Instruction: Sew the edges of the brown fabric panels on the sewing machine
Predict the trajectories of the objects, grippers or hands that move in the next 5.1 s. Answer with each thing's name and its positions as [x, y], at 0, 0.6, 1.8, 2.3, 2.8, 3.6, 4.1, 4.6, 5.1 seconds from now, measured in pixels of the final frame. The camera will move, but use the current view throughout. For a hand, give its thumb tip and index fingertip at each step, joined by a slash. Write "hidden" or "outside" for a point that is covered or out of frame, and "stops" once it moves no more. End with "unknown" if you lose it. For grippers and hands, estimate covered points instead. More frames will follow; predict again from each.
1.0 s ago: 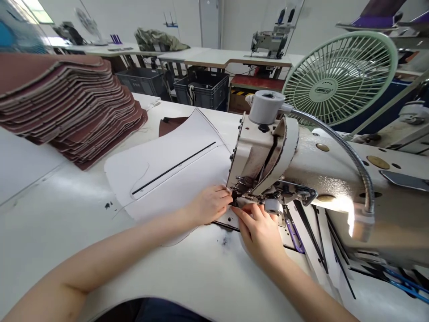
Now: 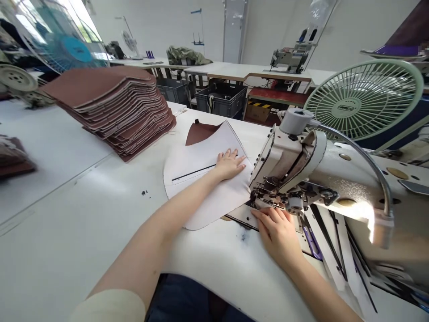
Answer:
brown fabric panel with white backing: [204, 174] [143, 252] [168, 243] [162, 249] [160, 249] [176, 242] [189, 237] [198, 226] [197, 228]
white strip with black edge: hidden hidden hidden [345, 255] [312, 270] [256, 295] [233, 277] [238, 270] [239, 274]
left hand: [245, 164]/[244, 155] [214, 198]/[226, 187] [239, 212]/[253, 208] [236, 272]/[238, 269] [257, 261]/[241, 244] [247, 234]/[245, 231] [245, 219]/[236, 217] [243, 221]/[237, 220] [244, 224]/[239, 227]
right hand: [259, 217]/[250, 210] [238, 239]/[219, 230] [269, 230]/[265, 227] [335, 235]/[330, 244] unknown

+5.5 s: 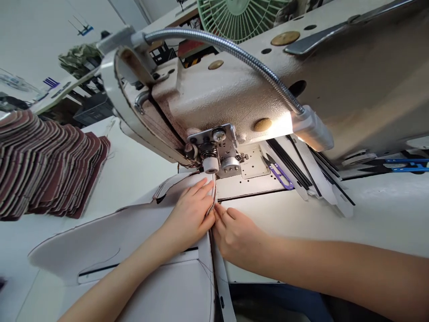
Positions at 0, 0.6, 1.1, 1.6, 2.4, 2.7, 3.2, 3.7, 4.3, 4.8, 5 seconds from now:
brown fabric panel with white backing: [134, 268] [138, 272] [133, 269] [133, 270] [132, 272] [127, 266] [131, 262] [133, 268] [133, 271] [134, 266] [139, 260]
white strip with black edge: [221, 264] [223, 265] [222, 261] [222, 265] [222, 266] [222, 260] [221, 256] [223, 261] [224, 258] [223, 255] [222, 252]
left hand: [212, 208]/[209, 216] [212, 206]/[212, 210] [204, 204]/[198, 209] [208, 205]/[203, 209] [208, 205]/[201, 209] [192, 198]/[184, 198] [193, 199]/[189, 200] [213, 205]/[213, 208] [213, 204]/[216, 203] [212, 200]/[215, 201] [212, 196]/[213, 202]
right hand: [217, 228]/[212, 220] [219, 223]/[218, 221] [219, 227]/[210, 216] [222, 233]/[213, 221] [222, 232]/[213, 220] [219, 229]/[211, 216] [216, 227]/[209, 213] [219, 222]/[217, 218] [220, 221]/[218, 219] [220, 217]/[216, 212] [220, 218]/[215, 210]

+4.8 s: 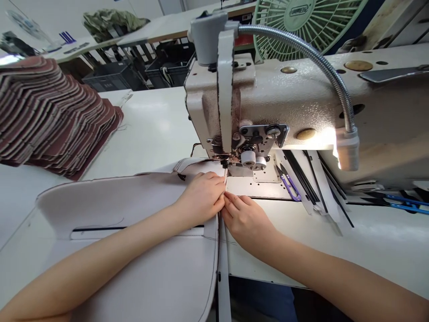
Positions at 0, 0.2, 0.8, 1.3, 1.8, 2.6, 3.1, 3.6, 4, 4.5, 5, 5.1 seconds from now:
brown fabric panel with white backing: [137, 237] [143, 232] [151, 224] [149, 223] [158, 208] [161, 187] [156, 176] [155, 166] [156, 157] [153, 153] [152, 150] [160, 150]
white strip with black edge: [223, 246] [223, 243] [221, 243] [217, 252] [220, 231] [223, 204] [224, 194] [225, 181] [225, 173] [225, 174] [224, 179] [223, 181]
left hand: [222, 193]/[223, 195] [222, 189]/[221, 195] [222, 229]/[225, 207] [206, 249]/[222, 208] [215, 233]/[225, 201] [223, 206]/[225, 181] [220, 212]/[225, 189] [214, 200]/[219, 194] [213, 193]/[216, 192] unknown
right hand: [227, 210]/[222, 206] [226, 211]/[221, 204] outside/[190, 295] [218, 294]/[206, 266] [221, 263]/[213, 244] [224, 229]/[219, 221] [222, 232]/[216, 221] [223, 221]/[215, 209] [226, 211]/[218, 202] [227, 199]/[219, 192] [226, 196]/[221, 190] [227, 201]/[219, 192]

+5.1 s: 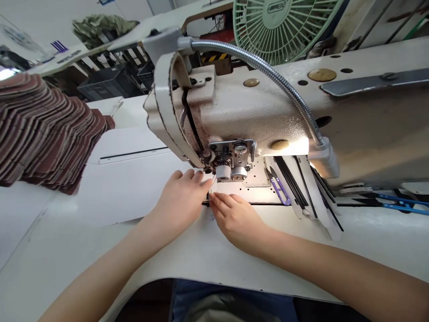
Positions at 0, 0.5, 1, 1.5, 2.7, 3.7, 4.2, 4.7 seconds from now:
brown fabric panel with white backing: [144, 163] [139, 177] [140, 178] [143, 172] [140, 170] [78, 266] outside [102, 305]
white strip with black edge: [212, 188] [214, 188] [216, 187] [219, 187] [174, 123] [147, 209] [117, 258] hidden
left hand: [198, 191]/[208, 187] [206, 187]/[210, 188] [204, 191]/[213, 191] [203, 188]/[213, 190] [182, 181]/[186, 170] [14, 313]/[40, 273] unknown
right hand: [216, 209]/[209, 199] [218, 203]/[212, 197] [218, 200]/[210, 195] [220, 197]/[207, 194] [216, 204]/[200, 202] [166, 221]/[167, 225] [151, 250]/[167, 258] [145, 229]/[147, 215]

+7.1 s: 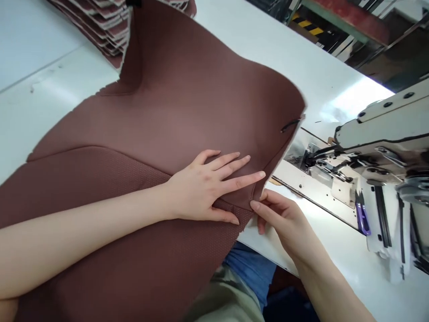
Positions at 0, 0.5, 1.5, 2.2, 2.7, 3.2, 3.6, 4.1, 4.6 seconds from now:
right hand: [248, 201]/[248, 210] [251, 201]/[256, 218] [248, 203]/[245, 213] [244, 201]/[254, 208] [246, 203]/[252, 206] [241, 211]/[250, 209] [239, 212]/[250, 211] [243, 209]/[249, 209] [244, 209]/[252, 211]

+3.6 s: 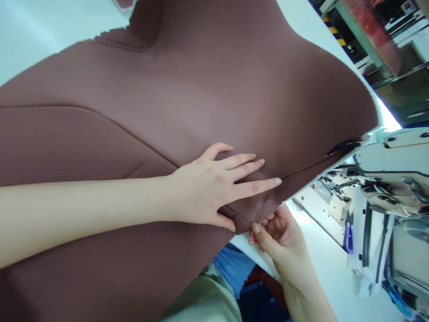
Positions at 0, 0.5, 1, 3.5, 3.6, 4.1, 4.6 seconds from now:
brown fabric panel with white backing: [169, 148] [167, 150] [168, 150] [222, 127] [217, 124] [206, 118] [201, 113]
left hand: [237, 224]/[275, 182] [237, 224]/[274, 182] [237, 227]/[272, 183] [242, 239]/[236, 231] [243, 238]/[238, 231] [237, 233]/[268, 215] [237, 230]/[248, 218]
right hand: [248, 219]/[256, 218] [253, 216]/[256, 216] [253, 216]/[258, 219] [273, 238]/[263, 217] [272, 237]/[261, 215] [265, 238]/[252, 221] [269, 245]/[252, 232]

